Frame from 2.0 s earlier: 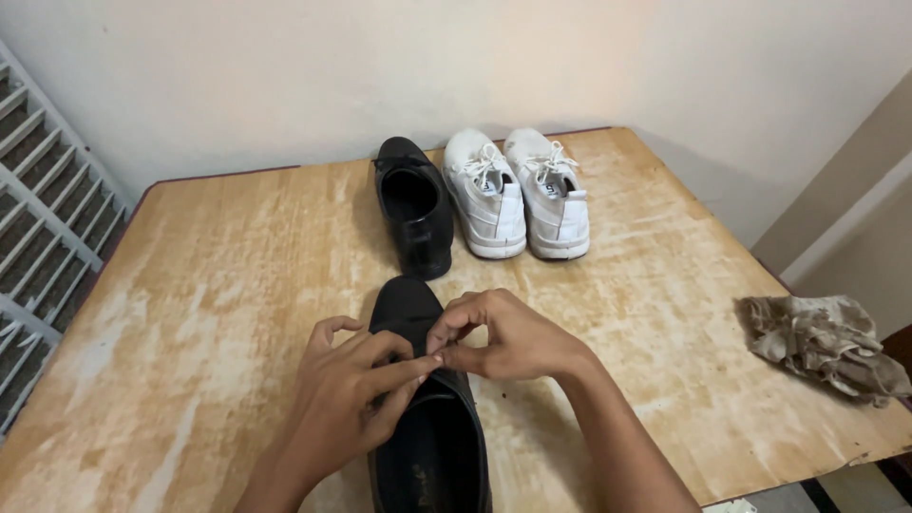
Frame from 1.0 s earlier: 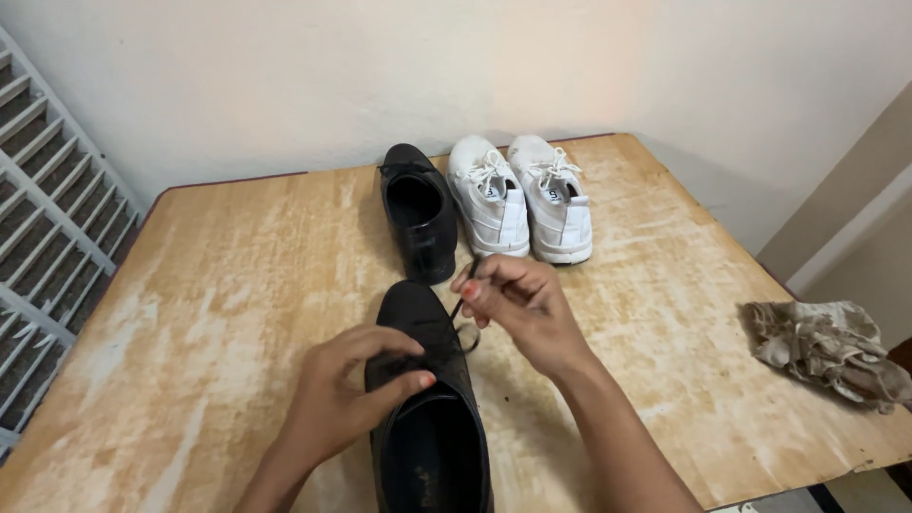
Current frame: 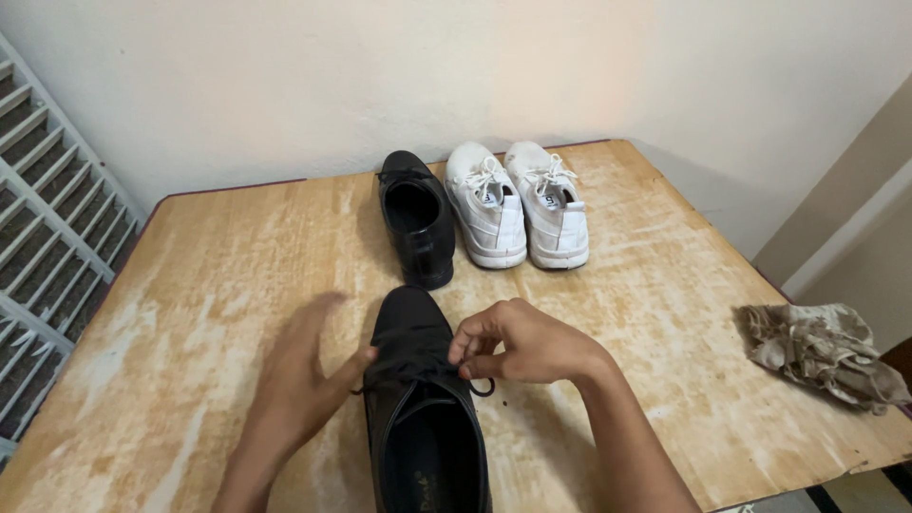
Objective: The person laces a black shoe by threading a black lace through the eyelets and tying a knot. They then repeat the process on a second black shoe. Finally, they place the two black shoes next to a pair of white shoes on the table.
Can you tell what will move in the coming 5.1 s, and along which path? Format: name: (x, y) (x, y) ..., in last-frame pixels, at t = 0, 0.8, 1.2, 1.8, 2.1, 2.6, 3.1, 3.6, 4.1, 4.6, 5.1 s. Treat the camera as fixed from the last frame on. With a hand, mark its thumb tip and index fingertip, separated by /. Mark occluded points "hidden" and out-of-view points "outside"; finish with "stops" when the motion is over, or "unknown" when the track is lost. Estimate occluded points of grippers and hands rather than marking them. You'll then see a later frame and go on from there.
black shoelace: (428, 372) (427, 372) (435, 358) (413, 340) (413, 341) (408, 354) (411, 353) (408, 350) (420, 347) (415, 357) (421, 353)
left hand: (373, 344)/(341, 287) (359, 388)/(385, 378) (390, 365)/(396, 371) (388, 343)/(408, 338) (397, 345)/(410, 335) (402, 343)/(404, 334) (409, 353)/(407, 345) (396, 345)/(399, 334) (411, 370)/(406, 329) (404, 339)/(391, 332) (414, 349)/(400, 325)
right hand: (465, 375)/(458, 367) (492, 336)/(508, 355) (495, 331)/(485, 338) (436, 342)/(421, 345) (431, 356)/(421, 348) (424, 378)/(420, 364) (416, 380)/(416, 352) (410, 366)/(412, 340) (420, 353)/(416, 333) (430, 366)/(417, 354) (431, 359)/(423, 348)

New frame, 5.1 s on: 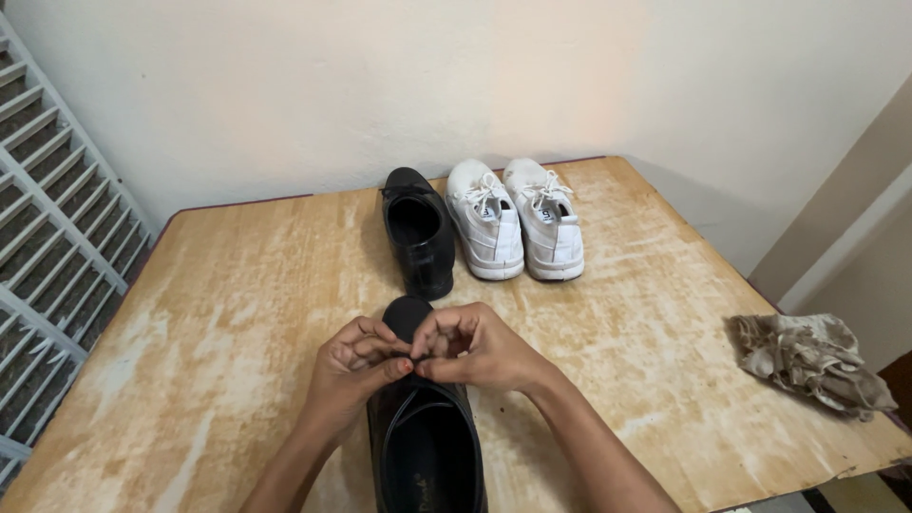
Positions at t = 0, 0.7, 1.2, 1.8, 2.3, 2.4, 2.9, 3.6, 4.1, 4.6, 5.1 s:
black leather shoe: (425, 413) (425, 413) (425, 413) (425, 413) (425, 413) (425, 413) (412, 433) (316, 326) (354, 257) (356, 256) (362, 240)
black shoelace: (415, 365) (417, 357) (417, 371) (416, 376) (421, 394) (418, 392) (481, 169) stops
left hand: (407, 362)/(394, 339) (406, 357)/(391, 345) (392, 369)/(401, 360) (385, 382)/(392, 383) (382, 397)/(386, 398) (385, 392)/(388, 387) (384, 463)/(377, 389) (268, 325)/(271, 289) (316, 234)/(304, 245) (391, 285)/(329, 245) (381, 275)/(339, 234)
right hand: (423, 371)/(416, 360) (424, 357)/(409, 334) (434, 356)/(418, 347) (461, 364)/(453, 360) (469, 386)/(466, 380) (459, 390)/(464, 381) (430, 368)/(469, 380) (442, 321)/(445, 321) (457, 317)/(456, 299) (460, 330)/(457, 297) (520, 290)/(561, 247)

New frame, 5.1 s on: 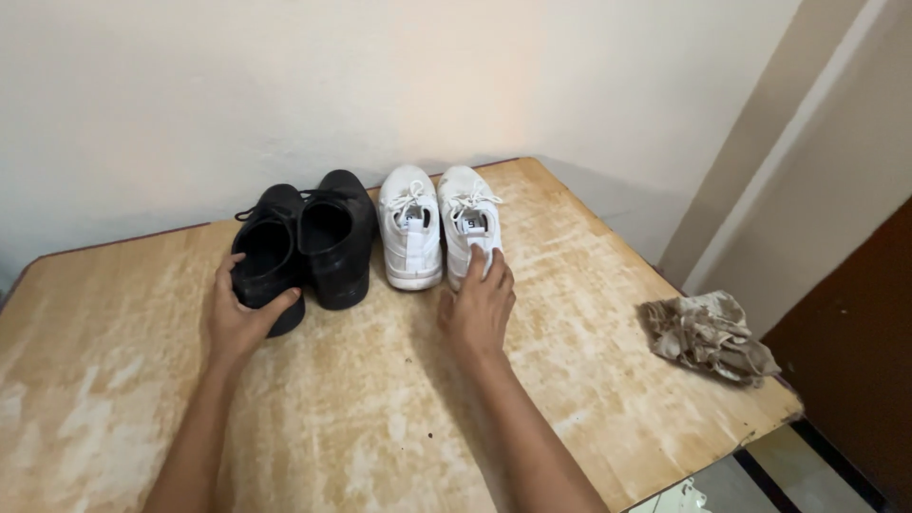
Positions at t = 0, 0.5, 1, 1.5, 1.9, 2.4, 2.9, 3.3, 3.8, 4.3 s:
black leather shoe: (271, 258) (314, 251) (332, 241) (356, 234) (361, 231) (356, 224) stops
black leather shoe: (336, 238) (376, 229) (393, 219) (412, 214) (413, 213) (419, 216) (424, 218) stops
white sneaker: (409, 227) (440, 218) (459, 203) (480, 196) stops
white sneaker: (470, 224) (499, 216) (514, 200) (529, 196) stops
left hand: (297, 292)/(246, 253) (346, 291)/(307, 257) (364, 286)/(329, 250) (389, 278)/(350, 233) (393, 277)/(338, 224) (391, 272)/(347, 224) stops
right hand: (443, 293)/(477, 246) (470, 267)/(528, 218) (513, 238)/(552, 195) (533, 227)/(575, 186) (408, 254)/(425, 207) (430, 259)/(448, 233) (429, 259)/(483, 208) (430, 258)/(501, 221) (493, 227)/(558, 212) (488, 231)/(530, 206)

